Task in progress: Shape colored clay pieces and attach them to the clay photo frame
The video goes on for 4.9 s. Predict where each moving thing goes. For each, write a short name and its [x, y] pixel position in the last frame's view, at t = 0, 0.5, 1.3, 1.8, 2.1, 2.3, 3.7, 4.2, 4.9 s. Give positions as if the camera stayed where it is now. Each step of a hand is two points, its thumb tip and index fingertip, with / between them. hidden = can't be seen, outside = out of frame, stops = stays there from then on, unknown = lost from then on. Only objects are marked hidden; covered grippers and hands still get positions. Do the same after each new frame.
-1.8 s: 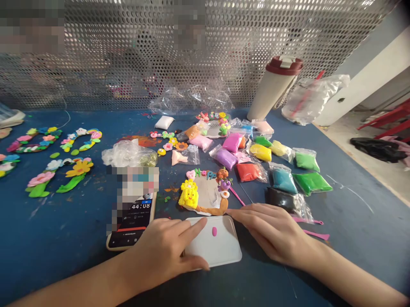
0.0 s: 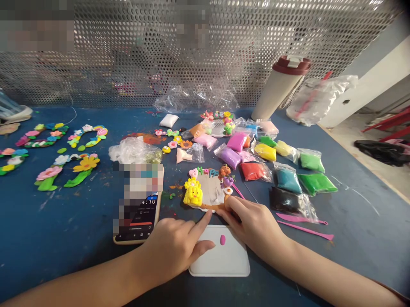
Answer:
left hand: [213, 243]/[212, 216] [211, 242]/[211, 215] [212, 241]/[211, 216] [210, 239]/[213, 216] [211, 239]/[212, 217] [210, 240]/[212, 217] [209, 236]/[212, 215] stops
right hand: [222, 207]/[229, 218] [221, 209]/[229, 216] [222, 205]/[229, 215] [236, 226]/[221, 219] [228, 229]/[214, 219] [228, 229]/[214, 218] [234, 216]/[216, 209] [230, 220]/[213, 206] [231, 216]/[212, 211]

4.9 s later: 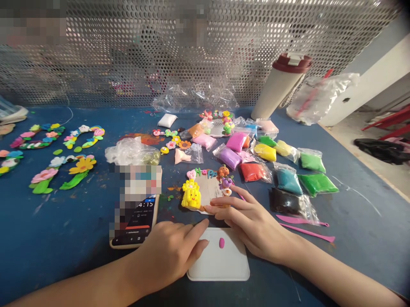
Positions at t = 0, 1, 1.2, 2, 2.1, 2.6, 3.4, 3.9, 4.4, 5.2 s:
left hand: [207, 242]/[210, 224] [207, 241]/[210, 225] [207, 240]/[210, 224] [206, 241]/[210, 225] [206, 241]/[210, 224] [207, 250]/[215, 230] [244, 232]/[228, 200] [245, 242]/[224, 204] [242, 241]/[226, 203] [240, 242]/[226, 202]
right hand: [231, 220]/[211, 214] [222, 224]/[208, 217] [223, 231]/[212, 223] [249, 219]/[229, 205] [250, 216]/[229, 203] [261, 204]/[249, 208] [249, 222]/[241, 215] [249, 232]/[239, 221] [249, 235]/[238, 221] [250, 223]/[243, 214]

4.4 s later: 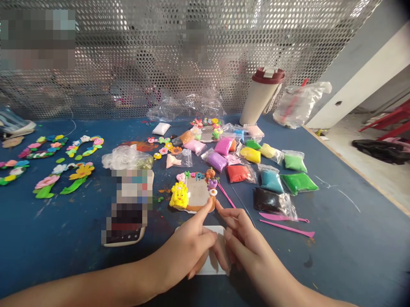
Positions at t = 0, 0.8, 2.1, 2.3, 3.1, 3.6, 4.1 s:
bag of light green clay: [293, 162] [293, 162] [293, 162] [293, 162] [285, 163] [204, 252] [223, 256]
left hand: [218, 234]/[210, 202] [215, 234]/[209, 201] [184, 263]/[197, 260] [184, 261]/[182, 268] [187, 277]/[181, 288] [183, 275]/[182, 269] [208, 276]/[201, 289]
right hand: [225, 229]/[217, 217] [227, 218]/[222, 211] [230, 205]/[228, 209] [266, 179]/[267, 181] [283, 162]/[288, 154] [223, 259]/[201, 235] [226, 258]/[223, 261]

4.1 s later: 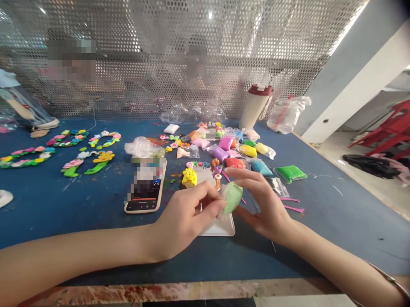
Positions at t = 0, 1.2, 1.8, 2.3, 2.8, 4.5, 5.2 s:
bag of light green clay: [231, 198] [234, 207] [218, 200] [224, 200] [220, 204] [240, 231] [237, 196]
left hand: [222, 201]/[216, 213] [238, 228]/[219, 235] [231, 232]/[221, 239] [230, 213]/[215, 227] [221, 229]/[215, 242] unknown
right hand: [233, 201]/[233, 184] [235, 231]/[257, 249] [222, 218]/[234, 250] [222, 212]/[230, 247] [225, 229]/[249, 251] [251, 270]/[252, 286] [240, 208]/[229, 202]

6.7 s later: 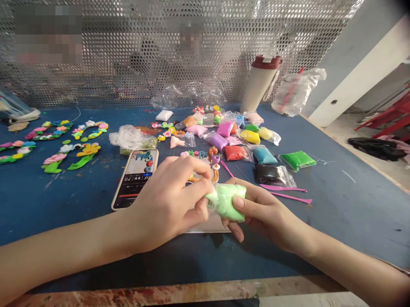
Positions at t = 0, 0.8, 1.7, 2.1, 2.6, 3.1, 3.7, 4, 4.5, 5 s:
bag of light green clay: [227, 201] [236, 176] [221, 196] [226, 217] [222, 214] [219, 218] [218, 231] [245, 213] [278, 155] [278, 155]
left hand: [201, 191]/[207, 199] [221, 202]/[211, 220] [210, 182]/[201, 202] [218, 201]/[216, 207] [220, 202]/[216, 214] [218, 198]/[216, 218] [218, 202]/[210, 222] [215, 195]/[221, 197] [221, 224]/[216, 225] [217, 207]/[215, 202]
right hand: [231, 196]/[222, 201] [241, 172]/[236, 183] [229, 201]/[220, 192] [227, 194]/[230, 197] [225, 195]/[226, 200] [225, 198]/[228, 207] [226, 205]/[229, 215] [244, 189]/[248, 200] [263, 136]/[266, 136] [227, 178]/[215, 179]

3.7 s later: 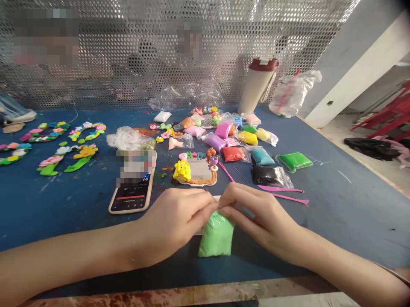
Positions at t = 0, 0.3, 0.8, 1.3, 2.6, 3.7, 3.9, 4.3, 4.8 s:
bag of light green clay: [217, 234] [243, 215] [276, 156] stops
small pink clay piece: hidden hidden hidden hidden [205, 204] [211, 199] [224, 189] stops
light green clay piece: hidden hidden hidden [205, 202] [195, 221] [187, 210] [188, 210] stops
tiny light green clay bit: hidden hidden hidden hidden [230, 174] hidden hidden [224, 184] [208, 209]
left hand: [216, 205]/[208, 225] [212, 197]/[219, 200] [218, 226]/[214, 228] [215, 210]/[213, 204] [210, 229]/[203, 238] [193, 211]/[191, 218] [190, 209]/[188, 220] [191, 207]/[181, 221] [193, 215]/[190, 219]
right hand: [224, 207]/[227, 218] [242, 191]/[246, 202] [261, 137]/[264, 137] [225, 180]/[213, 181] [227, 170]/[221, 180] [213, 197]/[212, 201] [225, 187]/[223, 188] [223, 186]/[210, 184] [208, 216]/[202, 213]

